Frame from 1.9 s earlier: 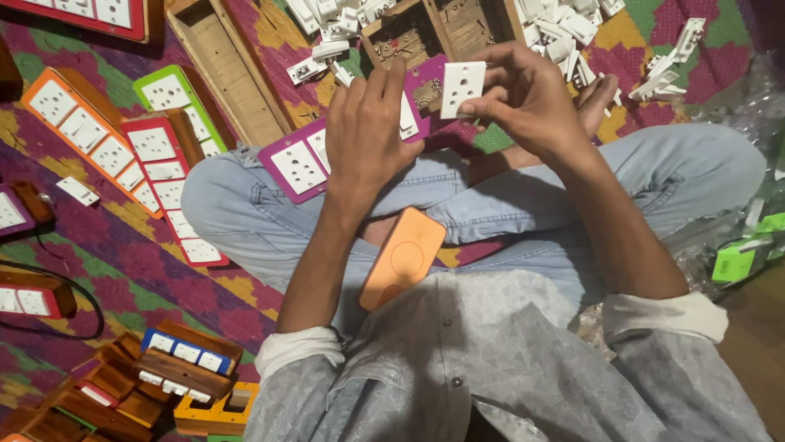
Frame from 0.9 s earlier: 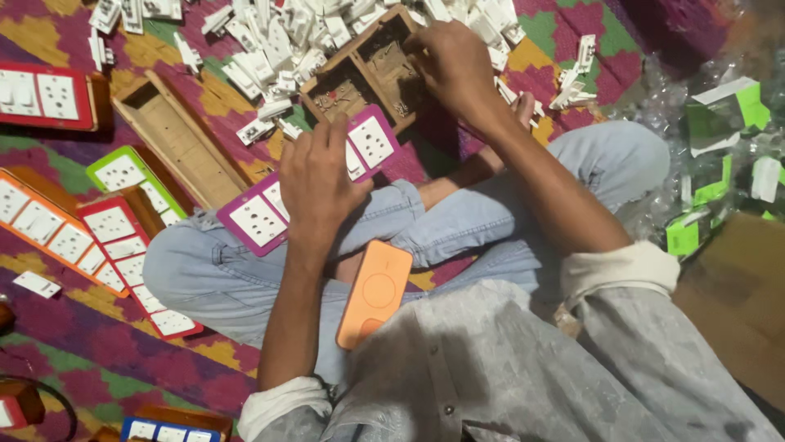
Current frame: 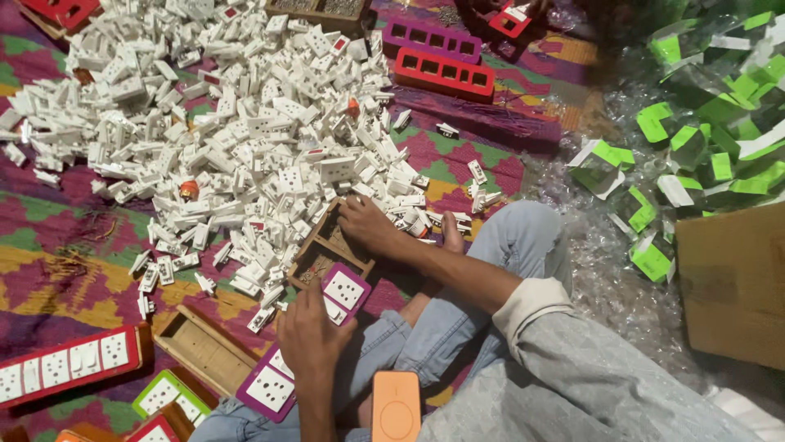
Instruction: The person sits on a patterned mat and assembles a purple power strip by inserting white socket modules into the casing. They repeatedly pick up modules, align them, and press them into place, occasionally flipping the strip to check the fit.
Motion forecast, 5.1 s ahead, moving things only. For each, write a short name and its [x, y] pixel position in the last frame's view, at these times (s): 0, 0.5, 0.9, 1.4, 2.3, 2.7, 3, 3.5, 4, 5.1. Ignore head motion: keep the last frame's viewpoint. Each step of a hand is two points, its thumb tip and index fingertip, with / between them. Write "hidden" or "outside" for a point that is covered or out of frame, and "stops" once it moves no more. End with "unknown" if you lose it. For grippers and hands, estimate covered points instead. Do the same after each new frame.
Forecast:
purple power strip faceplate: [305, 343] [306, 344] [325, 345] [327, 347] [327, 343] stops
white socket module: [343, 290] [348, 292] [368, 296] stops
left hand: [352, 323]/[314, 280] [355, 327]/[320, 276] [372, 328]/[341, 284] [377, 329]/[345, 285] [381, 315]/[348, 285] [378, 312]/[344, 287] [381, 311]/[345, 286] [381, 314]/[348, 286] [378, 314]/[347, 290] [375, 311]/[339, 289]
right hand: [348, 229]/[348, 223] [360, 247]/[351, 237] [363, 265]/[357, 253] [364, 285]/[355, 276] [360, 292]/[347, 281] [357, 291]/[354, 282] [361, 294]/[361, 280] [366, 295]/[361, 285] [362, 301]/[361, 287] [357, 292]/[358, 280]

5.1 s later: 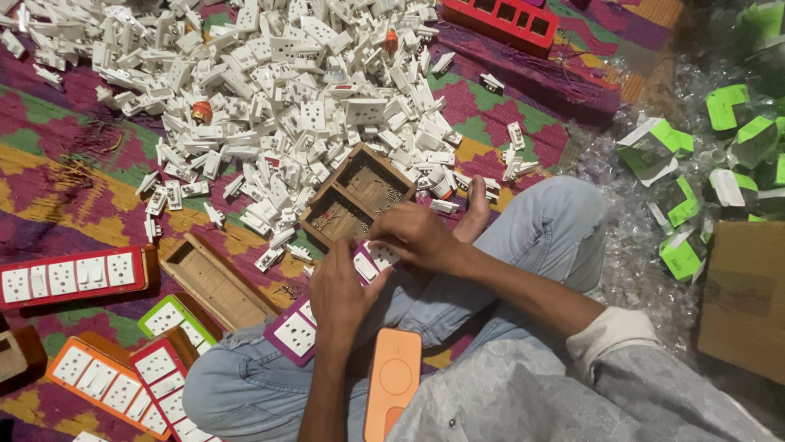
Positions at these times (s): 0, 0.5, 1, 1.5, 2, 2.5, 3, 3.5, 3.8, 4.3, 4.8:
left hand: [389, 269]/[354, 242] [387, 273]/[363, 242] [390, 275]/[366, 242] [389, 275]/[364, 244] [386, 273]/[360, 245] [388, 272]/[362, 241] [390, 268]/[362, 237] [391, 268]/[367, 239] [391, 272]/[372, 230] [396, 278]/[377, 229] [385, 285]/[364, 235]
right hand: [373, 249]/[376, 236] [373, 244]/[374, 233] [375, 239]/[375, 229] [377, 234]/[378, 225] [377, 244]/[377, 235] [388, 240]/[387, 231] [386, 245]/[384, 237] [388, 242]/[385, 235] [383, 243]/[384, 234] [382, 252]/[388, 226] [378, 243]/[380, 229]

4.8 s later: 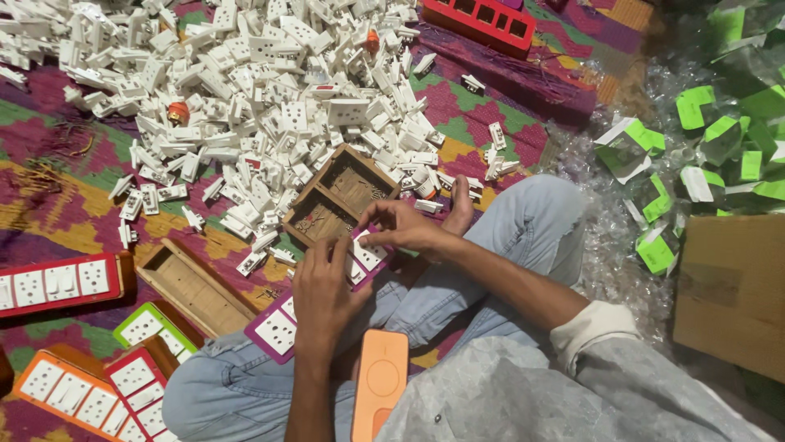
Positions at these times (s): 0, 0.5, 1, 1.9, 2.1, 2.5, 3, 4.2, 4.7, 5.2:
purple power strip faceplate: [323, 290] [317, 284] [221, 313] [305, 279] [304, 278] [299, 280] [296, 280] [296, 275] [307, 275] [304, 280]
white socket module: [368, 250] [357, 237] [167, 297] [266, 234] [267, 232] [259, 233] [256, 234] [256, 227] [266, 222] [267, 229]
left hand: [370, 286]/[348, 237] [365, 271]/[346, 231] [204, 320]/[176, 273] [251, 262]/[279, 224] [257, 256]/[289, 225] [254, 258]/[283, 228] [253, 256]/[272, 224] [253, 251]/[283, 225] [259, 249]/[293, 225] [256, 253]/[294, 224]
right hand: [362, 245]/[364, 230] [368, 212]/[369, 201] [372, 203]/[370, 204] [351, 295]/[342, 284] [348, 295]/[340, 283] [362, 235]/[363, 218] [346, 235]/[337, 215] [327, 239]/[330, 237] [330, 233]/[328, 232] [325, 229]/[321, 217]

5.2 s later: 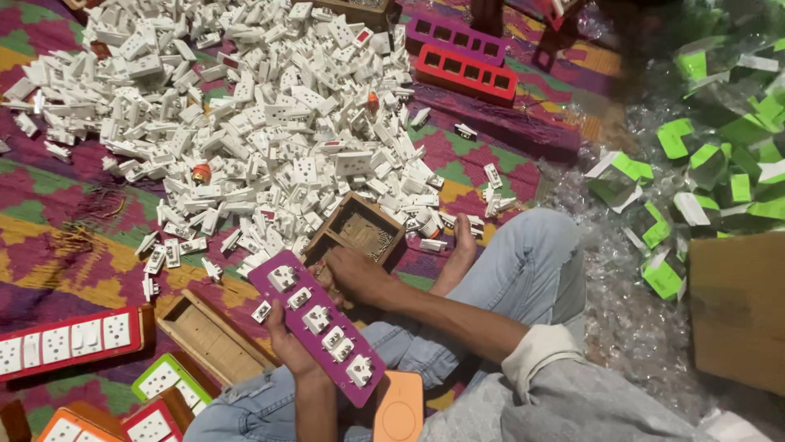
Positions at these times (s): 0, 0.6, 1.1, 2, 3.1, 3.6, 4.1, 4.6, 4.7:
purple power strip faceplate: [318, 325] [360, 326] [361, 328] [363, 328] stops
white socket module: [282, 277] [338, 271] [339, 275] [342, 274] [348, 273] stops
left hand: [272, 301]/[307, 272] [324, 293]/[357, 271] [326, 296]/[357, 273] [331, 296]/[359, 280] [336, 295]/[363, 284] [334, 295]/[366, 284] [334, 295]/[366, 282] [332, 295]/[364, 278] [332, 294]/[365, 276]
right hand: [335, 275]/[332, 264] [383, 254]/[387, 250] [380, 260]/[373, 249] [373, 276]/[367, 266] [372, 272]/[365, 261] stops

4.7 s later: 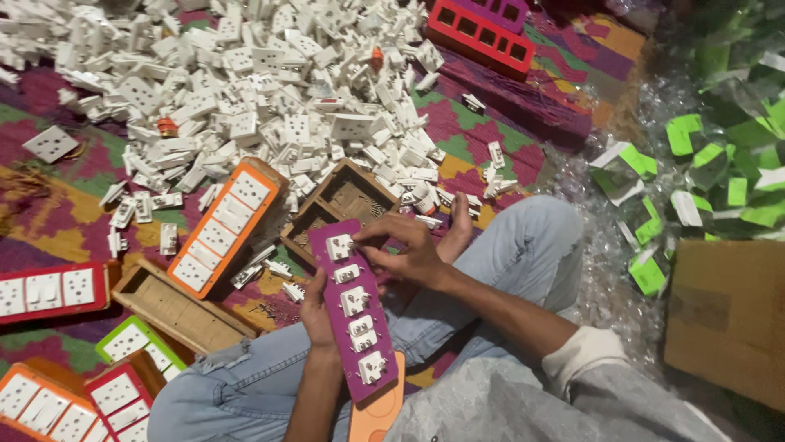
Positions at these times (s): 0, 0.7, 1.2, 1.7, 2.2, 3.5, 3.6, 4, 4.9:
purple power strip faceplate: [355, 308] [360, 307] [360, 305] [359, 309] [358, 308] [358, 295] stops
white socket module: [340, 247] [350, 246] [338, 246] [340, 249] [339, 250] [337, 238] [339, 235] [345, 235] [350, 232]
left hand: [319, 269]/[355, 252] [330, 266]/[367, 252] [320, 269]/[352, 250] [321, 273]/[354, 253] [319, 273]/[354, 252] [320, 261]/[350, 242] [323, 258]/[356, 242] [335, 257]/[350, 237] [336, 251]/[360, 241]
right hand: [366, 250]/[361, 236] [369, 242]/[368, 233] [356, 257]/[352, 241] [359, 254]/[361, 245] [356, 257]/[361, 249] [357, 250]/[350, 236] [357, 248]/[354, 239] [362, 237]/[359, 227] [368, 233]/[363, 224]

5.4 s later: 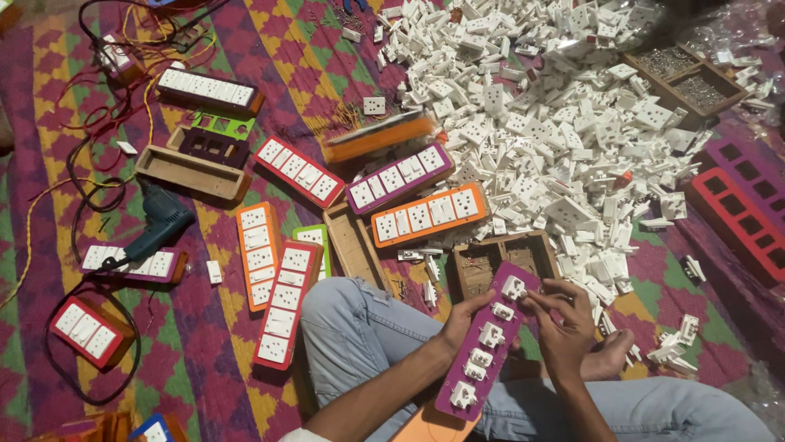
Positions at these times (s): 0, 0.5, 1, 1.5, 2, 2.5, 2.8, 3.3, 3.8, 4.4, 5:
left hand: [489, 291]/[522, 313] [480, 281]/[511, 289] [480, 283]/[516, 300] [480, 283]/[513, 303] [481, 285]/[515, 302] [484, 287]/[514, 302] [481, 281]/[515, 301] [481, 280]/[515, 299] [486, 281]/[518, 299] stops

